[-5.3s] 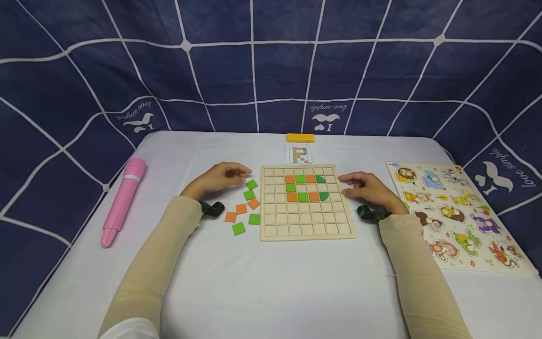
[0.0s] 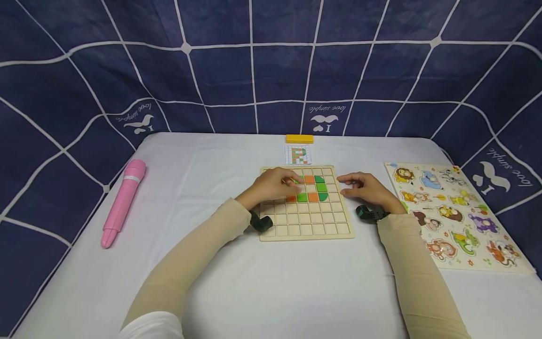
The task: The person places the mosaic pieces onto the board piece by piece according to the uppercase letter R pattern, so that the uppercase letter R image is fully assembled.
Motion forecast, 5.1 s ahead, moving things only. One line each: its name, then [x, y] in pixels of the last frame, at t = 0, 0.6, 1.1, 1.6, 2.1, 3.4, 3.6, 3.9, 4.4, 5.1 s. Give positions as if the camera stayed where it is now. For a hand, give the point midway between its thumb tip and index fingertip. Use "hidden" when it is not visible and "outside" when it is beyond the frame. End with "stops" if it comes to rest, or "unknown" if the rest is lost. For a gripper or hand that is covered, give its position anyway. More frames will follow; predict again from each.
green square tile: [249, 196] [249, 196] [249, 196] [249, 196] [248, 197] [245, 184] [248, 180] [259, 183] [281, 198] [292, 207]
left hand: [299, 187] [253, 188] [240, 187] [242, 192] [241, 195] [238, 186] [241, 184] [251, 187] [275, 202] [286, 211]

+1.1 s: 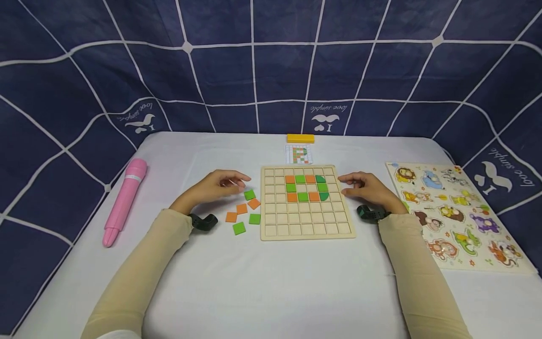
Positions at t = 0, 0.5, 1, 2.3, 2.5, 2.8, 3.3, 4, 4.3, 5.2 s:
green square tile: [250, 195] [250, 195] [249, 196] [246, 184] [249, 180] [260, 183] [282, 198] [293, 207] stops
left hand: [241, 186] [242, 191] [242, 195] [239, 185] [242, 183] [252, 187] [276, 202] [287, 211] stops

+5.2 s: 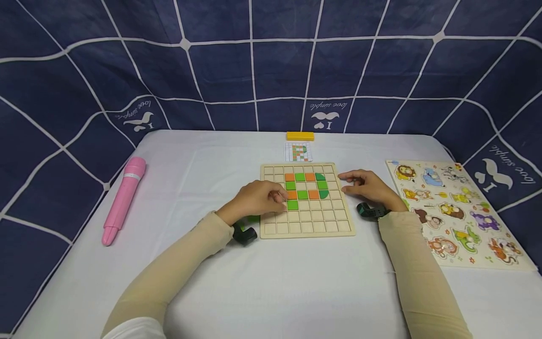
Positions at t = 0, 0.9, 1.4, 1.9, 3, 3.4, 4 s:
orange square tile: [231, 215] [231, 215] [231, 215] [231, 215] [248, 195] [270, 196] [294, 200]
left hand: [283, 207] [227, 198] [223, 212] [222, 219] [241, 199] [264, 199] [290, 204]

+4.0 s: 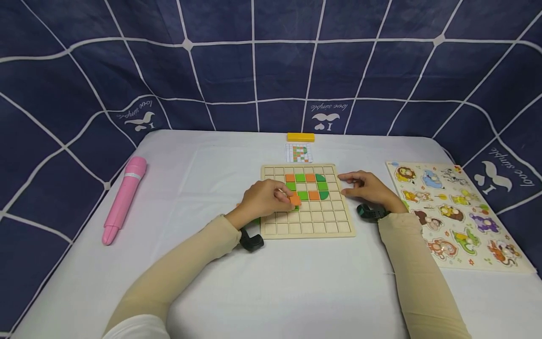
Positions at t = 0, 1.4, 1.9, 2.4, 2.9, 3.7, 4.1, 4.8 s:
left hand: [290, 204] [300, 210] [295, 208] [264, 197] [237, 199] [233, 210] stops

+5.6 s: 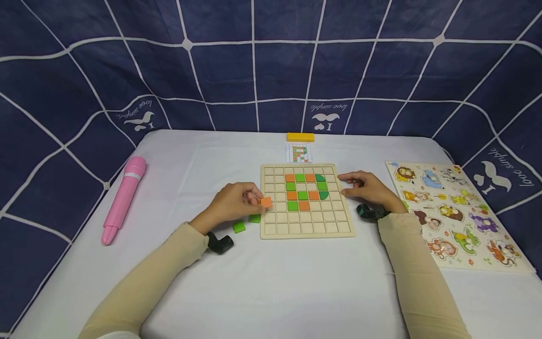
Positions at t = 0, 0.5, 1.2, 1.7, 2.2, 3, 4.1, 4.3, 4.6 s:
orange square tile: [265, 202] [288, 211] [294, 217] stops
left hand: [259, 207] [281, 215] [287, 221] [288, 221] [288, 221] [248, 215] [232, 228] stops

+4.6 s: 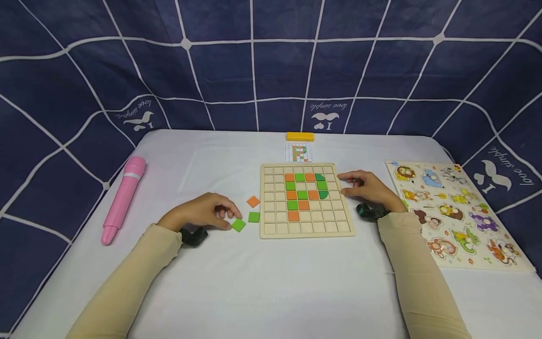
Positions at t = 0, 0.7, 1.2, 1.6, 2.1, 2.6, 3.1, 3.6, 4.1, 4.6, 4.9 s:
green square tile: [239, 225] [252, 216] [275, 213] [291, 218] [294, 225] stops
left hand: [230, 227] [244, 219] [267, 217] [282, 222] [288, 230] [288, 232] [285, 229] [259, 200] [244, 190] [246, 199] [245, 202]

